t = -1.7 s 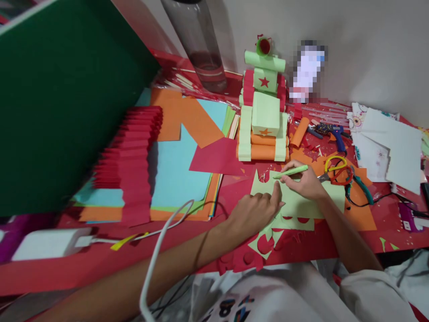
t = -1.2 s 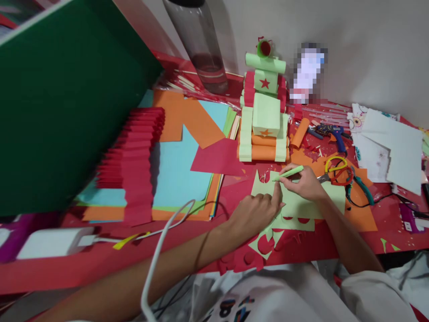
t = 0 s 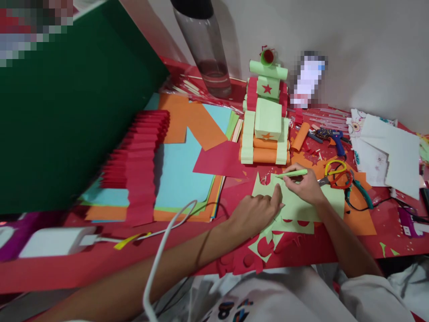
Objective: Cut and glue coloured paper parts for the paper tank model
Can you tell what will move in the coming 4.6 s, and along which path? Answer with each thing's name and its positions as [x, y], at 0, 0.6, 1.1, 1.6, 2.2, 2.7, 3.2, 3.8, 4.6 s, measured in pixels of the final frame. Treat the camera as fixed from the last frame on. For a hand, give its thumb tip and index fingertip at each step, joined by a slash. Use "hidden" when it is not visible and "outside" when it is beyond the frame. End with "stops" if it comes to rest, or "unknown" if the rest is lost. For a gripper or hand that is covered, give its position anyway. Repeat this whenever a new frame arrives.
light green pen: [293, 174] [296, 172] [297, 172] [297, 172] [315, 169] [298, 179] [292, 182] [280, 179] [250, 170]
left hand: [278, 204]/[276, 188] [280, 205]/[277, 188] [281, 205]/[276, 188] [281, 204]/[275, 188] [277, 203]/[275, 193] [268, 186]/[270, 171] [273, 190]/[274, 179] [268, 181]/[267, 184] [245, 178]/[246, 172]
right hand: [283, 178]/[283, 177] [284, 176]/[287, 176] [284, 176]/[287, 176] [284, 176]/[289, 177] [303, 167]/[307, 167] [295, 179]/[293, 178] [288, 185]/[285, 181] [282, 184]/[281, 174] [278, 176]/[282, 174]

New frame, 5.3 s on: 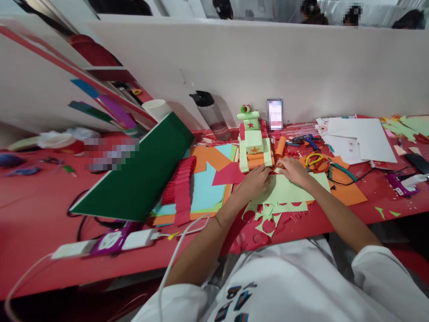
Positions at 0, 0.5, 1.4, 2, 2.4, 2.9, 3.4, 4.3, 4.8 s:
light green paper sheet: [290, 191] [290, 191] [293, 189] [295, 188] [294, 148] [255, 119] [280, 142] [280, 144] [283, 146]
scissors with red and yellow handles: [314, 165] [305, 172] [305, 170] [318, 159] [316, 156] [313, 152] [307, 153] [308, 148] [311, 148]
left hand: [269, 179]/[272, 173] [267, 181]/[271, 179] [268, 179]/[272, 178] [269, 177]/[272, 180] [261, 161]/[257, 165] [254, 153]/[244, 155] [259, 157]/[257, 158] [261, 159]/[262, 161] [266, 164]/[269, 169]
right hand: [279, 171]/[277, 168] [310, 164]/[302, 164] [320, 165]/[306, 163] [323, 166]/[312, 156] [316, 168]/[310, 165] [319, 151]/[300, 152] [288, 154]/[293, 138] [291, 156]/[293, 142] [295, 157]/[297, 141]

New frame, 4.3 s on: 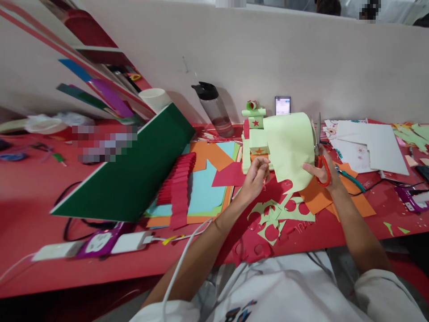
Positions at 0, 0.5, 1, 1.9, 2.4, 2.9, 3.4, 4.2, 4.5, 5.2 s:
light green paper sheet: [290, 149] [293, 150] [278, 163] [264, 161] [245, 144] [236, 152] [243, 149] [244, 149] [248, 149] [251, 150]
scissors with red and yellow handles: [320, 156] [324, 156] [310, 164] [318, 150] [289, 170] [280, 180] [278, 178] stops
left hand: [268, 163]/[267, 165] [273, 169]/[275, 174] [277, 180]/[279, 170] [281, 175]/[276, 185] [254, 153]/[263, 167] [256, 155]/[264, 167] [261, 157]/[263, 155] [259, 156]/[265, 161] [261, 158]/[268, 163] [262, 159]/[269, 167]
right hand: [301, 163]/[303, 146] [305, 164]/[307, 146] [297, 179]/[299, 163] [302, 152]/[310, 141] [287, 181]/[284, 173] [271, 185]/[271, 183] [269, 184]/[271, 181] [269, 185]/[270, 181] [271, 184]/[271, 179] [271, 183]/[274, 180]

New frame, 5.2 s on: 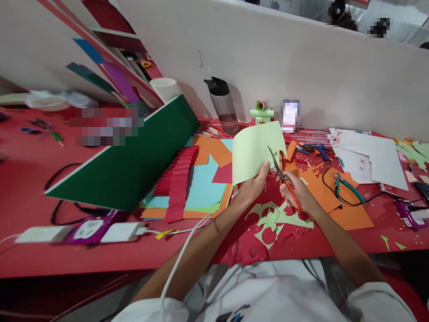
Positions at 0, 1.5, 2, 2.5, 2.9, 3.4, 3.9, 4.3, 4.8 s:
light green paper sheet: [257, 150] [264, 152] [265, 152] [266, 153] [265, 150] [265, 150] [265, 150] [263, 148] [267, 149]
left hand: [267, 160]/[272, 169] [271, 163]/[270, 178] [272, 166]/[268, 182] [272, 166]/[267, 180] [271, 160]/[267, 162] stops
right hand: [274, 186]/[276, 182] [282, 185]/[284, 185] [285, 186]/[286, 186] [286, 184]/[289, 187] [289, 183]/[287, 186] [286, 187]/[285, 185] [284, 190]/[290, 180] [292, 193]/[292, 177] [294, 200]/[281, 176]

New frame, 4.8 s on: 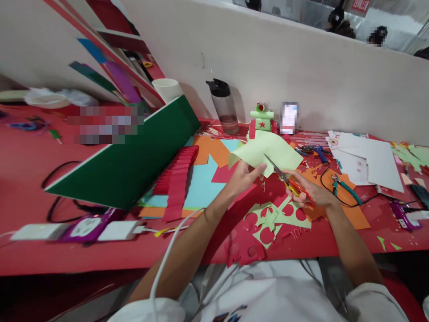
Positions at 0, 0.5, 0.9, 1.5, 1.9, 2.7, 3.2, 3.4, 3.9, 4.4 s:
light green paper sheet: [267, 150] [265, 150] [265, 150] [264, 155] [264, 151] [263, 148] [277, 141] [293, 139] [297, 138] [298, 140]
scissors with red and yellow handles: [286, 179] [284, 178] [285, 179] [288, 183] [287, 181] [282, 179] [288, 179] [293, 172] [297, 168] [300, 169]
left hand: [268, 163]/[264, 161] [269, 161]/[264, 162] [268, 163]/[264, 164] [272, 172]/[265, 173] [268, 163]/[265, 160] [266, 159]/[257, 141] [274, 154]/[266, 124] [285, 149]/[286, 121] [292, 149]/[295, 127] [291, 151]/[296, 131]
right hand: [292, 200]/[280, 176] [287, 196]/[277, 172] [287, 192]/[279, 174] [288, 195]/[281, 182] [284, 191]/[280, 176] [278, 188]/[277, 173] [297, 192]/[282, 164] [298, 182]/[288, 160] [292, 175]/[292, 159] [295, 175]/[293, 159]

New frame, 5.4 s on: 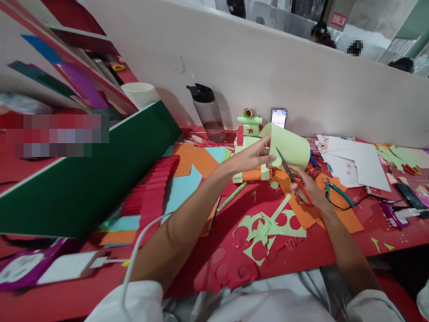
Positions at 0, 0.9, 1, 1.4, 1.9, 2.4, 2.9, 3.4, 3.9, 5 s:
light green paper sheet: [288, 148] [300, 150] [301, 152] [298, 151] [297, 153] [296, 155] [294, 160] [292, 154] [295, 155] [294, 157]
left hand: [278, 162]/[285, 138] [297, 154]/[289, 151] [295, 153]/[289, 158] [290, 151]/[283, 159] [286, 153]/[282, 159] [285, 153]/[280, 162] [286, 157]/[279, 163] [286, 158]/[288, 140] [283, 162]/[289, 138] [280, 167]/[291, 144]
right hand: [287, 183]/[284, 167] [291, 180]/[290, 161] [289, 181]/[288, 161] [286, 179]/[287, 164] [288, 178]/[284, 172] [286, 180]/[285, 175] [295, 179]/[286, 177] [290, 181]/[286, 180] [289, 185]/[285, 183] [292, 193]/[292, 178]

